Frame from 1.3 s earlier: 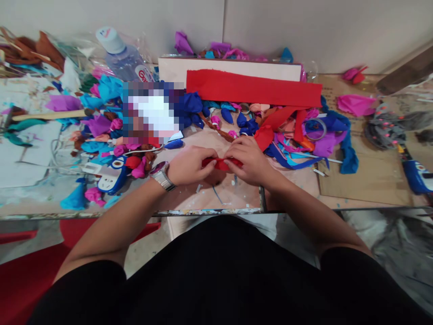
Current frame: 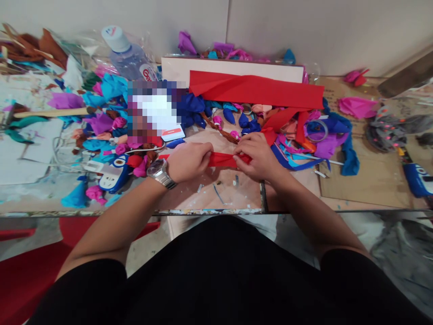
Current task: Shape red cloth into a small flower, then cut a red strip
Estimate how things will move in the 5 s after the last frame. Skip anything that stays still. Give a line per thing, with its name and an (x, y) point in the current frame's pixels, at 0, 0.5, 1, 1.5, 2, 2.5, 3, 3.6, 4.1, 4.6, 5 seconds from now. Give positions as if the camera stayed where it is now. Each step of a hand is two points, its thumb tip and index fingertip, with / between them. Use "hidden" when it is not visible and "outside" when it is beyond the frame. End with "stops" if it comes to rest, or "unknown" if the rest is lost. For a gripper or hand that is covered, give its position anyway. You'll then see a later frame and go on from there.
narrow red cloth strip: (223, 161) (221, 158) (222, 155) (220, 159) (224, 167) (225, 168) (223, 169) (222, 169) (218, 175) (215, 177) (215, 177)
left hand: (209, 154)/(209, 157) (204, 150)/(205, 151) (197, 147)/(199, 149) (201, 149)/(202, 153) (215, 159)/(215, 160) (218, 165)/(214, 168) (219, 167)/(216, 172) (220, 167)/(216, 172) (222, 171)/(220, 179) (222, 168)/(219, 176) (223, 167)/(220, 174)
right hand: (235, 157)/(234, 159) (235, 156)/(235, 158) (241, 152)/(241, 154) (234, 158)/(233, 159) (229, 162)/(227, 162) (227, 164)/(226, 165) (225, 167)/(226, 167) stops

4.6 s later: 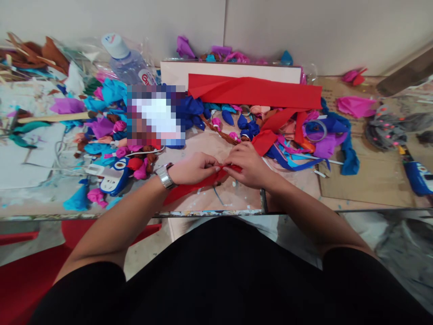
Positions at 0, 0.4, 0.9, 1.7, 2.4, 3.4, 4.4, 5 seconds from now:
narrow red cloth strip: (214, 179) (214, 179) (215, 178) (215, 176) (224, 170) (225, 170) (227, 170) (229, 169)

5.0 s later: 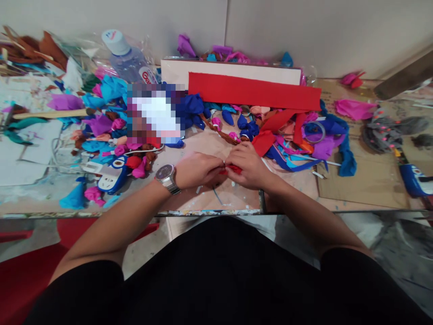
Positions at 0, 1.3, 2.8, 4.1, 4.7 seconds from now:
narrow red cloth strip: (229, 169) (216, 176) (222, 170) (227, 160) (225, 154)
left hand: (221, 169)/(218, 172) (222, 171)/(219, 178) (221, 168)/(216, 174) (218, 159)/(218, 161) (208, 149)/(208, 153)
right hand: (227, 167)/(226, 169) (225, 169)/(223, 168) (224, 166)/(222, 168) (225, 162)/(223, 158) (225, 161)/(219, 152)

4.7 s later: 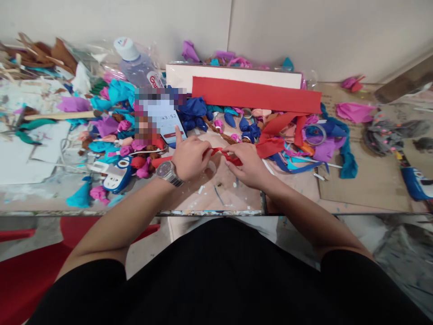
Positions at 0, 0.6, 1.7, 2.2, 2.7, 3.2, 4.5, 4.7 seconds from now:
narrow red cloth strip: (227, 155) (224, 163) (224, 167) (225, 166) (226, 167) (226, 159) (223, 148) (220, 140)
left hand: (211, 150)/(210, 154) (222, 161)/(222, 162) (225, 164)/(224, 166) (223, 165)/(224, 166) (222, 166)/(221, 171) (214, 157)/(213, 162) (197, 144)/(203, 139) (190, 138)/(191, 124)
right hand: (226, 162)/(221, 153) (227, 161)/(224, 158) (226, 164)/(225, 166) (227, 165)/(226, 166) (228, 166)/(227, 167) (237, 157)/(237, 160) (250, 147)/(251, 150) (255, 143)/(256, 148)

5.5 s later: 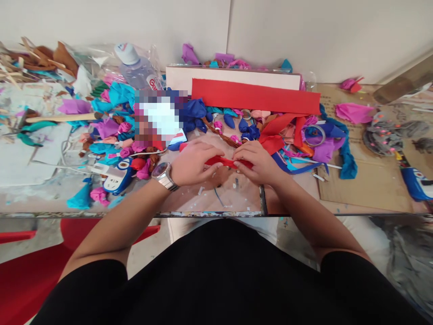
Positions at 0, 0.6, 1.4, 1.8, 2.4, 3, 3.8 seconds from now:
narrow red cloth strip: (223, 162) (199, 197) (199, 188) (201, 188) (200, 186) (217, 169) (218, 167)
left hand: (222, 165)/(224, 159) (226, 181)/(223, 188) (226, 177)/(225, 182) (226, 170)/(222, 179) (225, 170)/(219, 176) (222, 167)/(219, 171) (224, 168)/(221, 171)
right hand: (235, 164)/(234, 164) (228, 173)/(228, 174) (225, 171)/(224, 171) (225, 171)/(223, 170) (225, 169)/(223, 169) (226, 166)/(225, 168) (226, 166)/(227, 167)

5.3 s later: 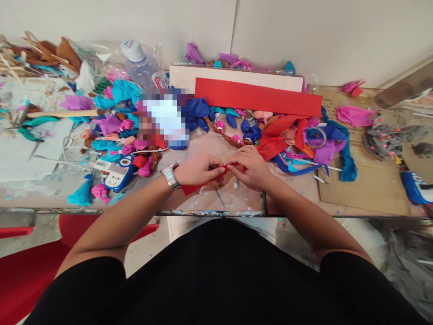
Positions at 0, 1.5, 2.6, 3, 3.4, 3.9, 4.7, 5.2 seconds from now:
narrow red cloth strip: (211, 180) (204, 182) (226, 165) (224, 166) (224, 167) (230, 167) (230, 168) (220, 174)
left hand: (227, 171)/(224, 179) (227, 166)/(223, 175) (225, 163)/(225, 165) (227, 166)/(226, 168) (226, 168)/(224, 169) (226, 168)/(222, 174) (227, 170)/(223, 177) (230, 173)/(224, 179)

